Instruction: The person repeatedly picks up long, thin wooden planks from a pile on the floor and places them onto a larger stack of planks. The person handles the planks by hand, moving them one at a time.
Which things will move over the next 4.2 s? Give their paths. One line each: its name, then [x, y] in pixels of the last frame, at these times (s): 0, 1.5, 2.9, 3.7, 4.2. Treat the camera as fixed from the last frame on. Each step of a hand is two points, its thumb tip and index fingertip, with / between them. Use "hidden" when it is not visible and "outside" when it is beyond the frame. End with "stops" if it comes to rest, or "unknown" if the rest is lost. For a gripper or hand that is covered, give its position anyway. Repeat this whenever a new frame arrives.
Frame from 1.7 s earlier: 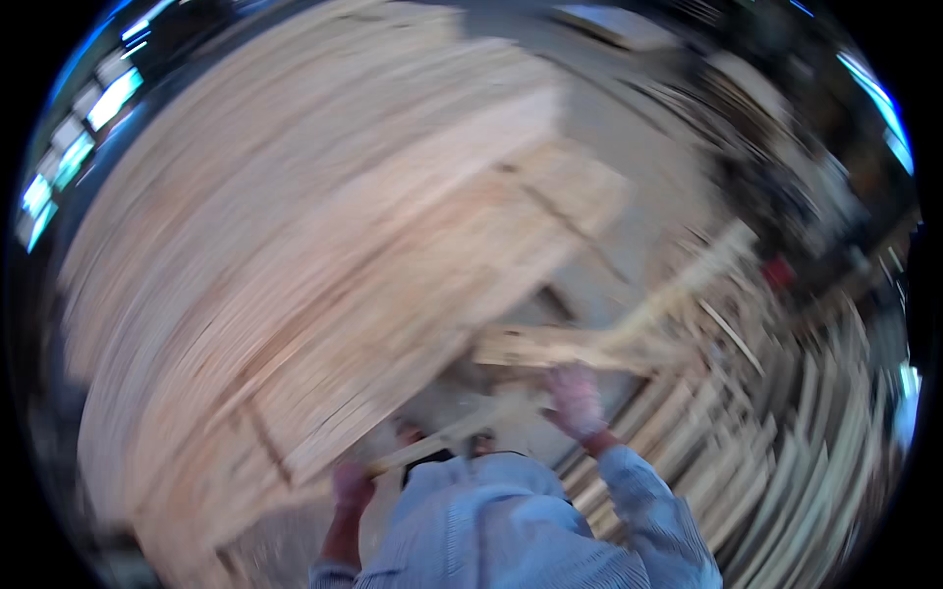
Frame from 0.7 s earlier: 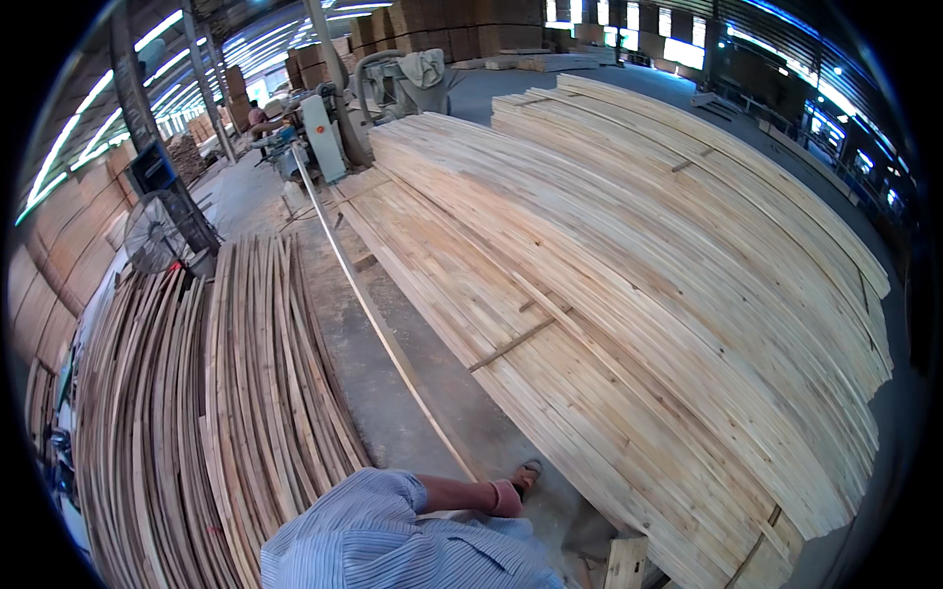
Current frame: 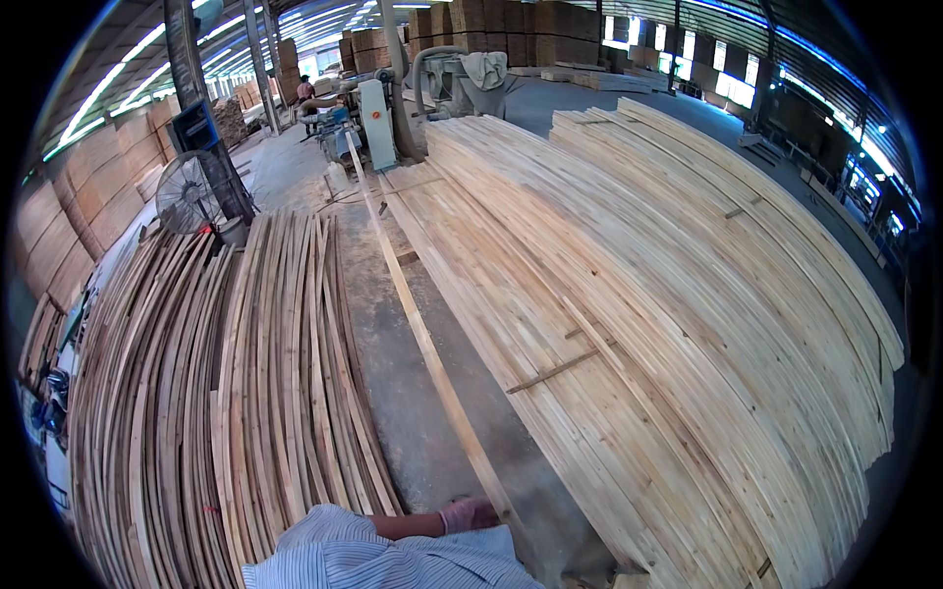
long thin wooden plank: [589, 331] [589, 331] [589, 331] [640, 445] [625, 474]
left hand: [491, 501]/[503, 504] [451, 410]/[459, 420] [595, 454]/[602, 439] [639, 431]/[650, 423] [627, 435]/[628, 431]
right hand: outside [522, 541]/[526, 545] outside [528, 588]/[520, 588] [555, 582]/[537, 587]

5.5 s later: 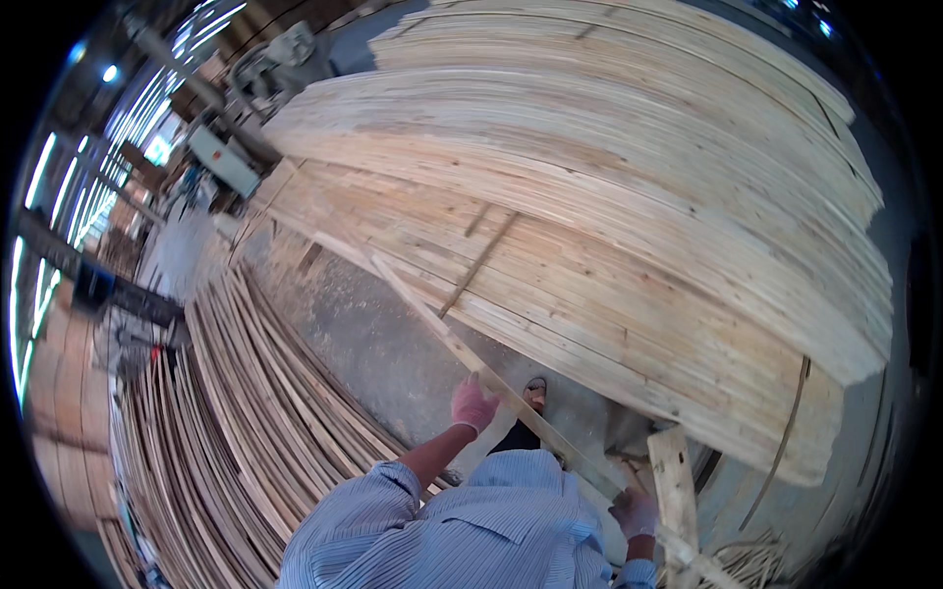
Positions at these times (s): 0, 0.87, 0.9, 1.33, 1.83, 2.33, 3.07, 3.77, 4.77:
long thin wooden plank: [508, 398] [450, 342] [448, 340] [404, 350] [370, 336] [354, 320] [377, 351] [428, 385] hidden
left hand: [499, 394]/[483, 377] [514, 396]/[518, 403] [517, 399]/[521, 407] [479, 411]/[481, 414] [484, 426]/[492, 432] [371, 360]/[383, 364] [427, 422]/[441, 424] [368, 347]/[377, 352] [444, 339]/[458, 349]
right hand: [609, 511]/[625, 499] [650, 530]/[661, 526] [653, 531]/[663, 526] [644, 524]/[654, 517] [531, 486]/[541, 473] [650, 544]/[659, 542] [449, 441]/[458, 431] [469, 444]/[472, 429] [625, 461]/[626, 462]

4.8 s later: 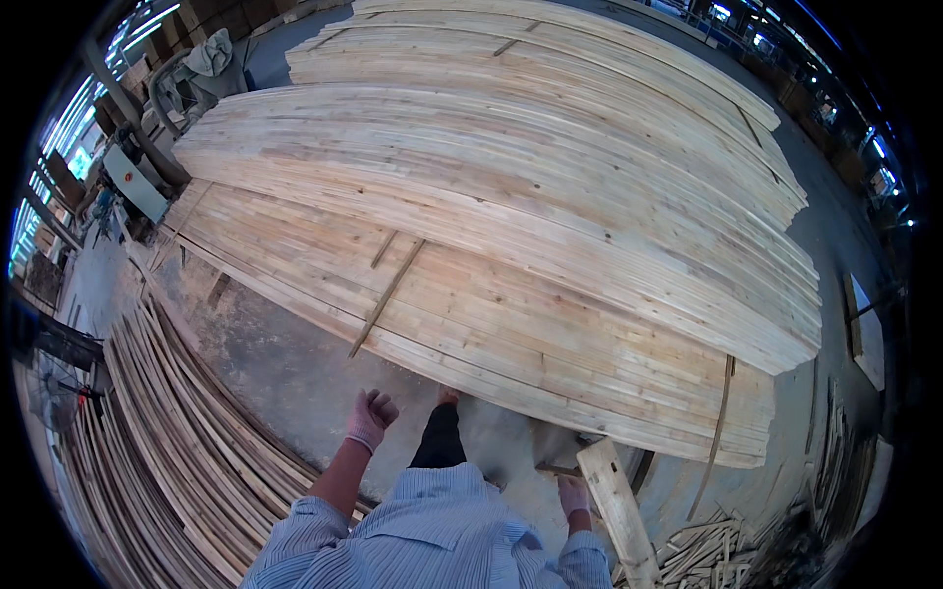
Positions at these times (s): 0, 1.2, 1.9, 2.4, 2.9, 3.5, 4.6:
bundle of long wooden planks: [464, 224] [453, 205] [450, 225] [467, 247] [470, 294] [458, 294] [364, 231]
left hand: [360, 385]/[376, 394] [430, 248]/[448, 247] [432, 264]/[446, 261] [421, 267]/[436, 269] [413, 285]/[427, 290] [398, 306]/[413, 312] [367, 279]/[394, 276]
right hand: [559, 480]/[560, 480] [489, 225]/[491, 198] [485, 232]/[493, 209] [476, 243]/[488, 232] [451, 292]/[459, 282] [453, 293]/[459, 283] [539, 382]/[549, 374]

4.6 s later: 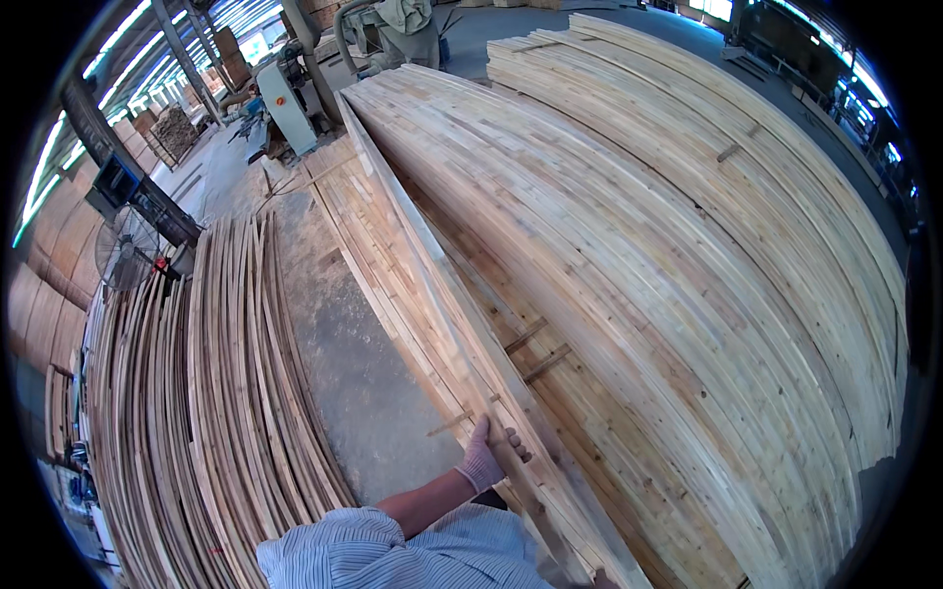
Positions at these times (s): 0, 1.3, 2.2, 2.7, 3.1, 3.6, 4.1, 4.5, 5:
bundle of long wooden planks: [501, 383] [461, 449] stops
long thin wooden plank: [479, 398] [352, 468] [323, 462] [372, 536] [358, 496] [375, 531] [401, 581] outside outside
left hand: [480, 415]/[509, 432] [343, 457]/[361, 471] [322, 457]/[341, 462] [376, 543]/[401, 556] [350, 506]/[374, 518] [356, 509]/[377, 511] [355, 516]/[382, 523] [351, 513]/[382, 519] [347, 484]/[371, 490]
right hand: [574, 581]/[587, 573] outside outside outside outside outside outside outside outside

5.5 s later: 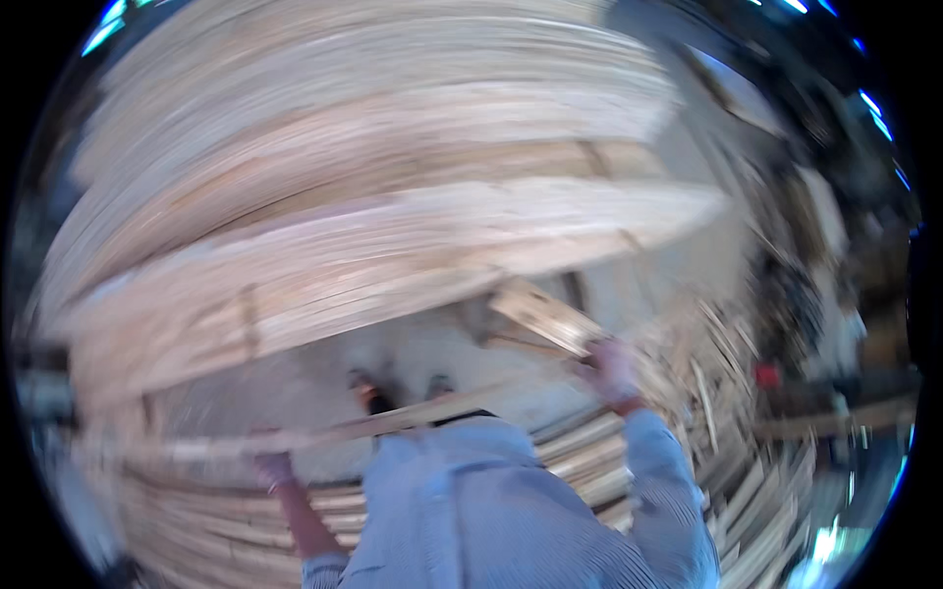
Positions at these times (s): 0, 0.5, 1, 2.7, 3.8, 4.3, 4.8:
long thin wooden plank: [324, 434] [232, 460] [190, 473] [203, 459] hidden hidden hidden
long thin wooden plank: hidden hidden hidden hidden [376, 209] [281, 236] [222, 299]
left hand: [271, 433]/[259, 425] [250, 465]/[258, 440] [210, 472]/[218, 457] [304, 444]/[310, 443] [308, 440]/[315, 446] [314, 418]/[323, 419] [248, 328]/[258, 325]
right hand: [578, 365]/[588, 357] [602, 371]/[606, 369] [572, 408]/[577, 402] [333, 450]/[344, 432] [423, 214]/[429, 188] [437, 210]/[444, 203] [456, 279]/[459, 263]

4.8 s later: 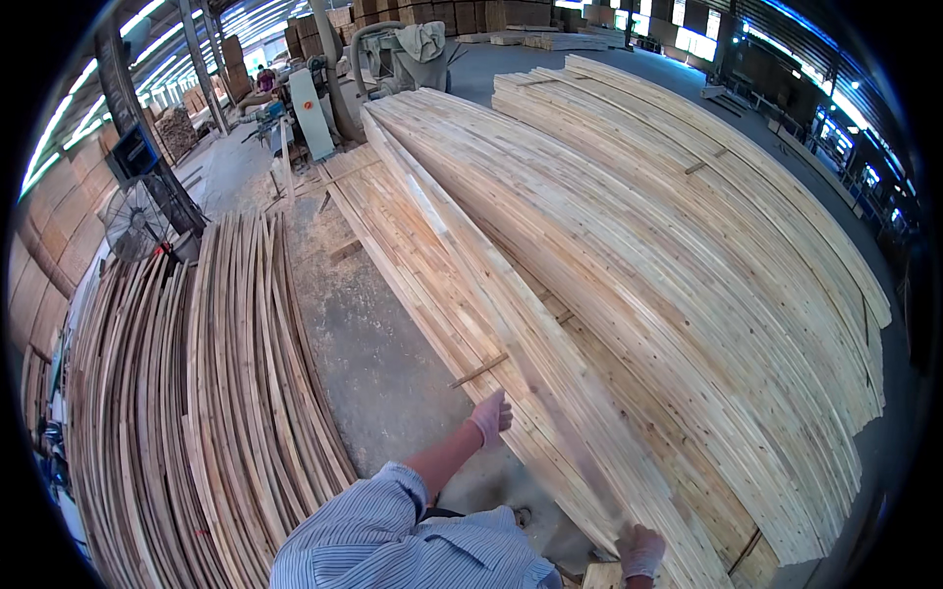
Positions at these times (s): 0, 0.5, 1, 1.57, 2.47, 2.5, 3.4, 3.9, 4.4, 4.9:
long thin wooden plank: [516, 353] [453, 372] [396, 360] [360, 376] [359, 382] [356, 381] [373, 426] [360, 384] [334, 340] hidden
left hand: [503, 390]/[509, 399] [447, 356]/[474, 371] [384, 381]/[405, 406] [357, 383]/[389, 399] [404, 463]/[415, 468] [398, 457]/[410, 462] [410, 467]/[424, 483] [367, 371]/[380, 383] [355, 395]/[366, 408] [393, 414]/[396, 424]
right hand: [619, 544]/[632, 539] [535, 587]/[553, 578] outside outside outside outside [420, 515]/[437, 521] [481, 556]/[492, 553] [491, 507]/[496, 499] [652, 480]/[668, 474]

